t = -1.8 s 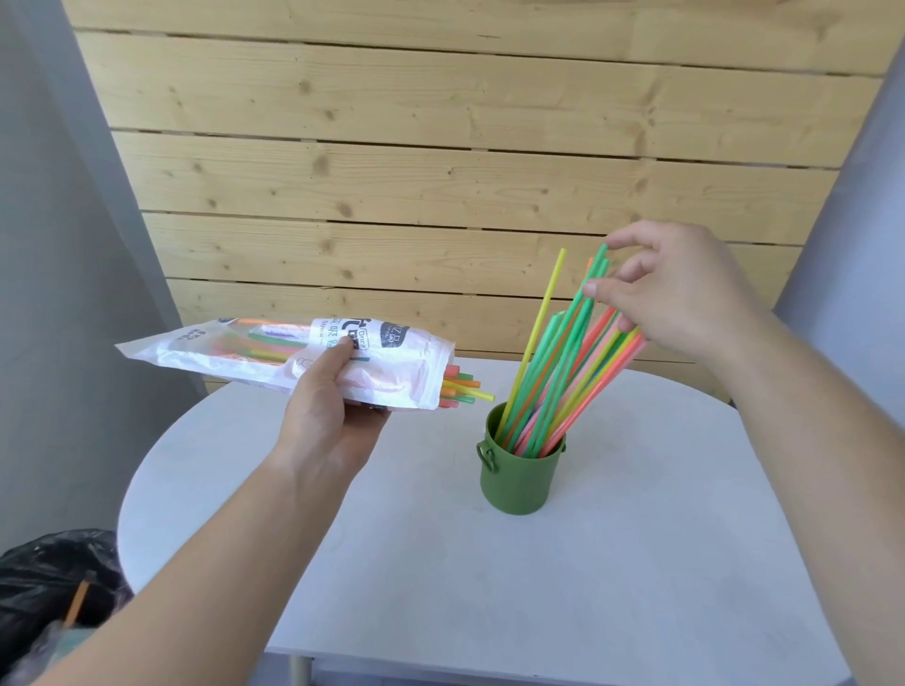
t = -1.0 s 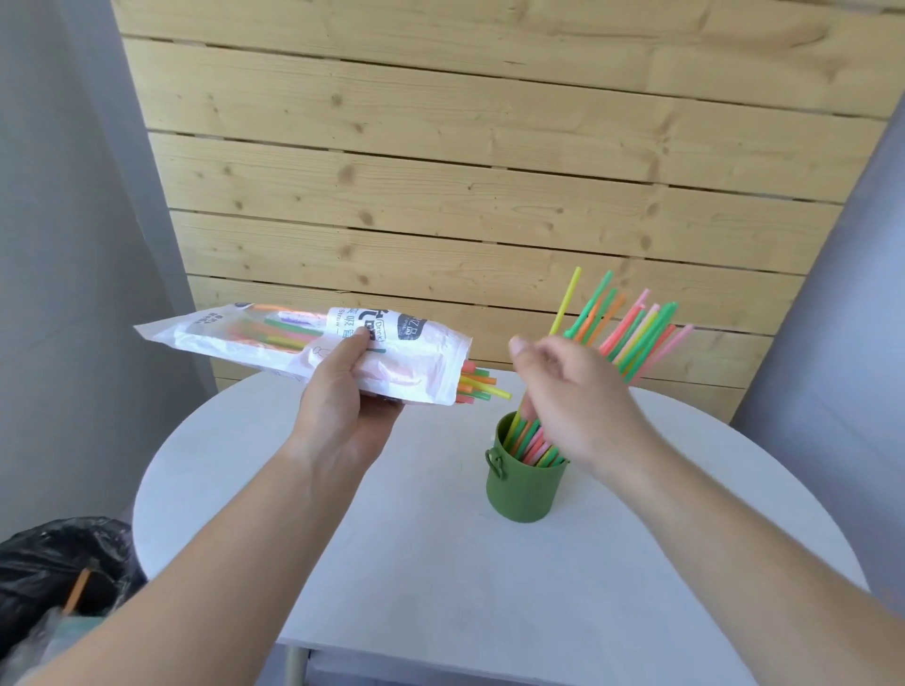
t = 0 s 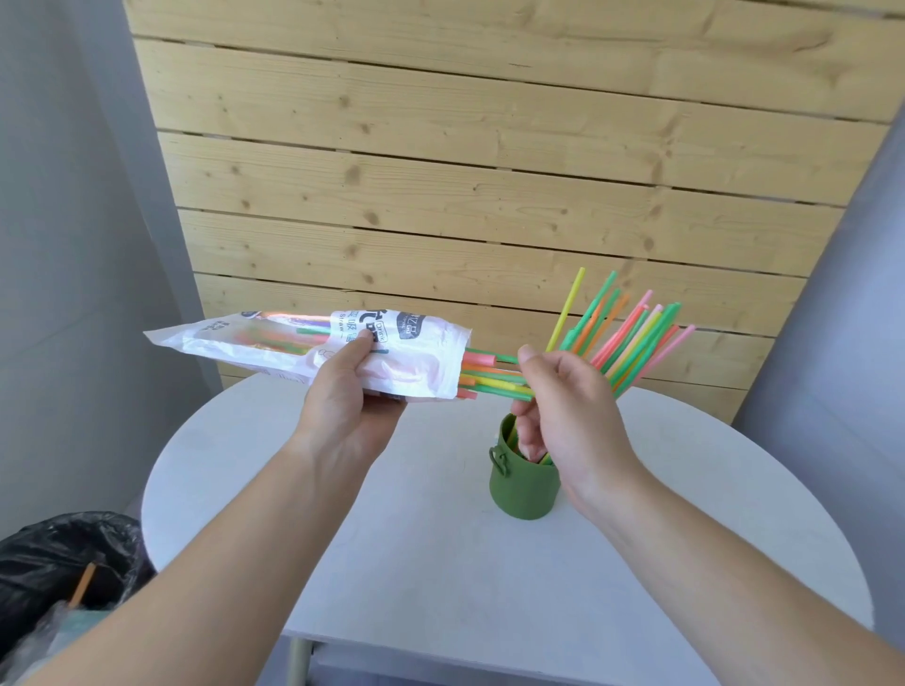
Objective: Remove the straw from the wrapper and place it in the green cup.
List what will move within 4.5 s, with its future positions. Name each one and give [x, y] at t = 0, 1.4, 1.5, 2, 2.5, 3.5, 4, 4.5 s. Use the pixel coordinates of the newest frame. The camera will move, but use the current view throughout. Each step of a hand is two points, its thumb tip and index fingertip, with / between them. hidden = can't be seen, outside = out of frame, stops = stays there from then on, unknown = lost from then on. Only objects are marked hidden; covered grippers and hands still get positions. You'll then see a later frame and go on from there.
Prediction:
white plastic straw bag: [322, 349] [299, 349] [305, 350] [324, 353] [325, 355] [317, 358] [324, 347] [328, 337]
bunch of green, yellow and orange straws: [410, 364] [588, 338] [615, 346] [673, 395] [655, 392] [563, 357] [573, 348] hidden
bunch of pink and orange straws: hidden [340, 339] [348, 343] [365, 349] [366, 353] [363, 355] [370, 345] [383, 341]
left hand: [383, 335]/[388, 326] [364, 326]/[366, 321] [370, 329]/[371, 322] [388, 336]/[392, 329] [388, 338]/[391, 331] [378, 344]/[382, 336] [383, 331]/[393, 322] [387, 319]/[395, 313]
right hand: [523, 351]/[520, 374] [721, 310]/[713, 328] [748, 314]/[740, 332] [803, 339]/[799, 352] [735, 326]/[748, 352] [590, 282]/[610, 230] [493, 334]/[500, 364] [471, 368]/[461, 384]

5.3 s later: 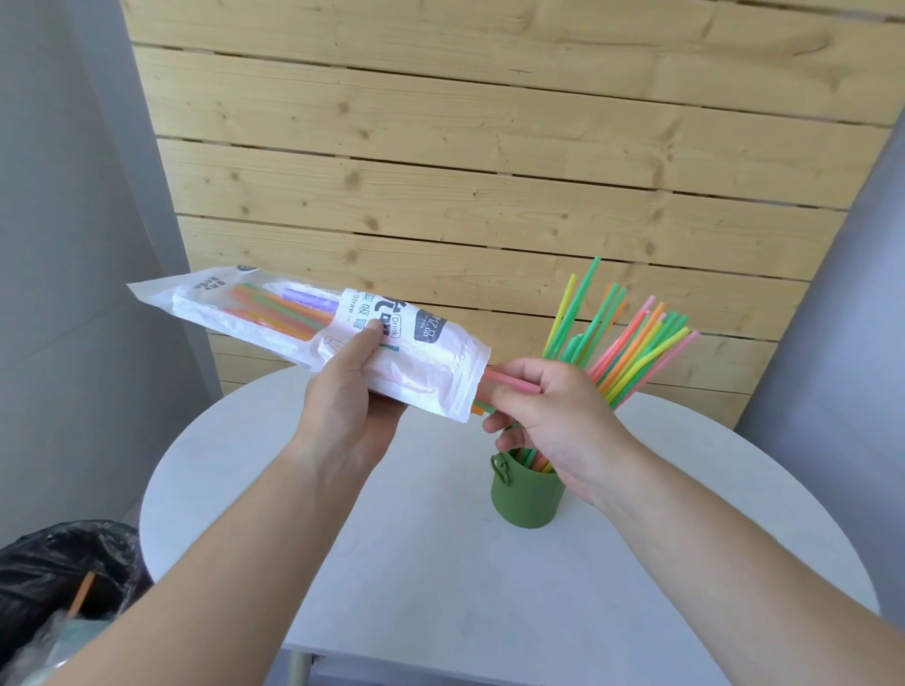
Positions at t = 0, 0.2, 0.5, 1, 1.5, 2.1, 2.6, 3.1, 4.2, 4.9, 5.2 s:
white plastic straw bag: [328, 334] [320, 337] [327, 338] [314, 338] [312, 339] [326, 343] [320, 341] [295, 347] [312, 353] stops
bunch of pink and orange straws: [419, 354] [427, 356] [427, 353] [442, 359] [454, 363] [449, 364] [442, 365] [514, 347] [612, 392] [580, 380] [578, 377]
left hand: [391, 326]/[396, 317] [384, 327]/[388, 316] [391, 330]/[393, 319] [379, 327]/[383, 313] [376, 327]/[381, 315] [391, 333]/[391, 319] [385, 330]/[388, 317] [361, 329]/[363, 315] [378, 341]/[381, 328] stops
right hand: [474, 384]/[472, 381] [489, 381]/[481, 374] [482, 380]/[480, 374] [499, 380]/[499, 375] [509, 377]/[513, 364] [501, 376]/[511, 357] [507, 373]/[517, 360] [584, 337]/[582, 326] [622, 342]/[623, 336] [608, 305]/[608, 259] [611, 277]/[607, 270]

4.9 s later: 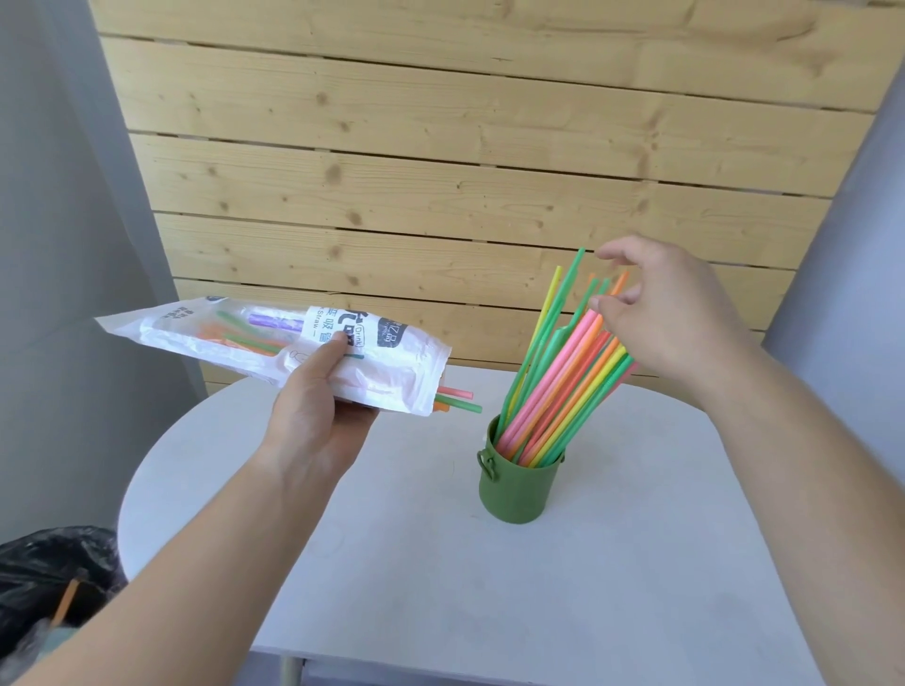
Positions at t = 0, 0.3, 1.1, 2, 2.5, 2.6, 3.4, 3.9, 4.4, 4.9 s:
white plastic straw bag: [291, 351] [294, 351] [290, 323] [285, 319] [295, 331] [292, 331] [287, 334] [291, 341] [285, 345] [277, 346]
bunch of purple, orange and green straws: [353, 359] [356, 359] [354, 346] [372, 356] [388, 364] [390, 365] [402, 365] [410, 366] [468, 362] [550, 357]
left hand: [358, 337]/[359, 323] [359, 336]/[361, 325] [358, 317]/[360, 309] [360, 315]/[364, 308] [365, 328]/[367, 320] [364, 329]/[366, 321] [360, 327]/[358, 316] [360, 329]/[359, 317] [352, 330]/[352, 318] [346, 329]/[342, 318]
right hand: [591, 296]/[591, 250] [593, 268]/[589, 261] [475, 385]/[468, 398] [472, 377]/[457, 398] [464, 382]/[461, 389] [464, 389]/[463, 391] [471, 388]/[475, 382] [484, 382]/[487, 375] [545, 367]/[546, 364] [633, 360]/[622, 353]

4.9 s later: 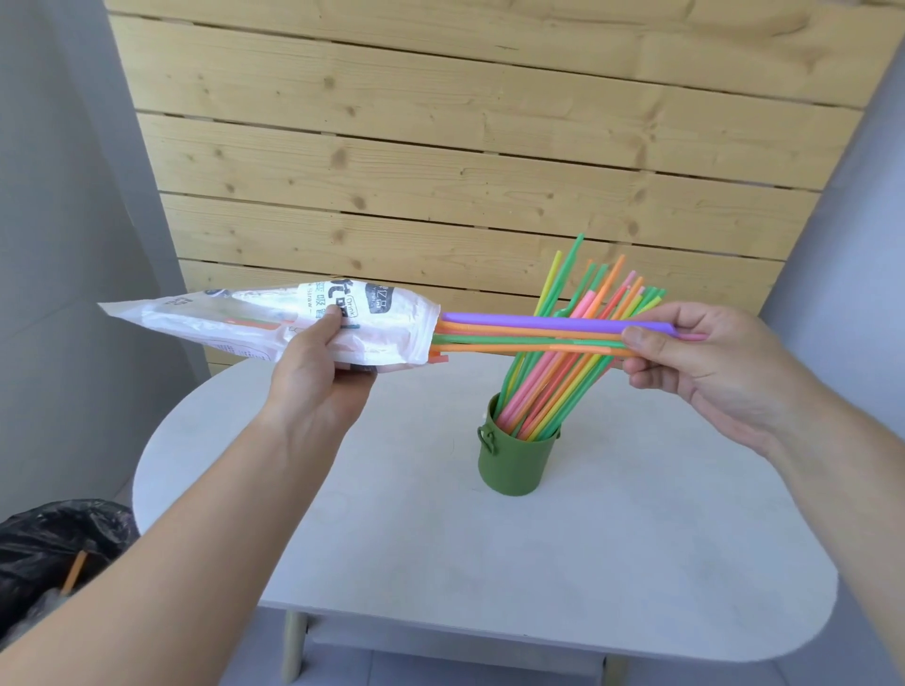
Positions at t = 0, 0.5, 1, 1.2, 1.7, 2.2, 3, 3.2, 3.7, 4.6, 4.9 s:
bunch of purple, orange and green straws: [550, 334] [589, 333] [652, 331] [701, 323] [701, 378] [621, 369] [574, 346] [566, 342] [554, 342] [544, 335] [554, 321]
right hand: [627, 336]/[617, 331] [690, 342]/[660, 329] [751, 335]/[726, 327] [841, 327]/[778, 318] [759, 354]/[762, 348] [646, 335]/[657, 335] [600, 279]/[618, 270] [590, 269]/[597, 265] [572, 272]/[569, 264] [539, 288]/[545, 250] [555, 267]/[573, 223]

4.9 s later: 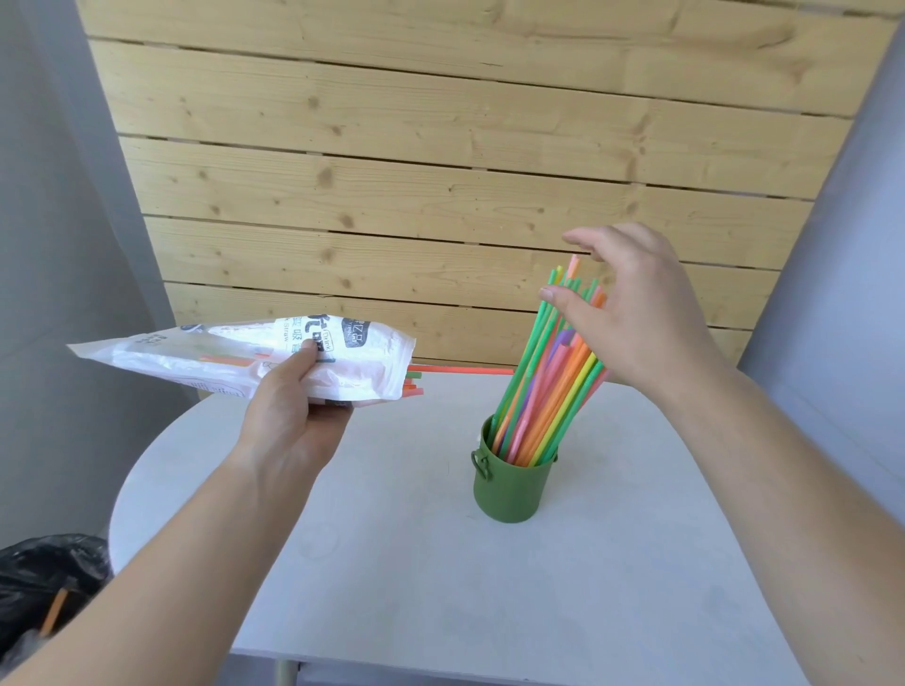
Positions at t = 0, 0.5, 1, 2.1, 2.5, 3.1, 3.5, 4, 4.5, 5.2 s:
white plastic straw bag: [260, 358] [262, 331] [287, 280] [305, 350] [297, 351] [282, 358] [272, 363] [266, 363] [282, 366] [283, 364]
bunch of pink, red and green straws: [361, 371] [363, 350] [376, 346] [408, 377] [424, 369] [471, 354] [506, 345] [588, 333] [701, 344] [655, 378]
left hand: [330, 339]/[325, 329] [326, 314]/[332, 302] [372, 301]/[382, 294] [371, 338]/[374, 329] [366, 336]/[367, 329] [350, 339]/[350, 329] [341, 343]/[340, 335] [336, 344]/[330, 338] [350, 347]/[347, 344] [346, 344]/[345, 335]
right hand: [546, 286]/[564, 241] [510, 328]/[517, 396] [497, 383]/[449, 436] [491, 359]/[491, 386] [504, 346]/[511, 374] [545, 315]/[544, 337] [581, 303]/[578, 322] [683, 296]/[677, 317] [817, 283]/[818, 314] [699, 303]/[716, 326]

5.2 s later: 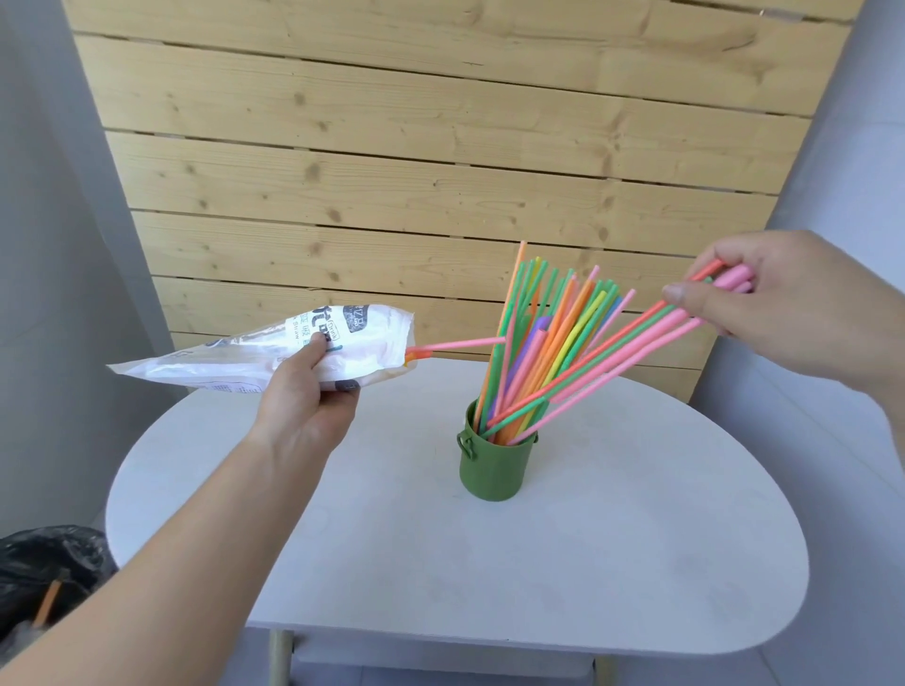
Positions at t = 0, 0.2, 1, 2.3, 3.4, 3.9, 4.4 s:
white plastic straw bag: [276, 352] [271, 354] [268, 359] [252, 353] [265, 256] [265, 234] [278, 245]
bunch of pink, red and green straws: [619, 352] [593, 347] [533, 352] [513, 355] stops
bunch of orange, yellow and pink straws: hidden hidden hidden [283, 359] [295, 291] [306, 291] [313, 296]
left hand: [337, 332]/[335, 324] [330, 336]/[328, 331] [329, 344]/[325, 338] [315, 334]/[312, 329] [350, 285]/[366, 275] [358, 288]/[373, 267] [367, 295]/[384, 268]
right hand: [663, 287]/[679, 308] [619, 282]/[640, 300] [528, 294]/[550, 273] [580, 226]/[564, 239] [467, 346]/[402, 395] [434, 371]/[424, 393] [428, 386]/[409, 398]

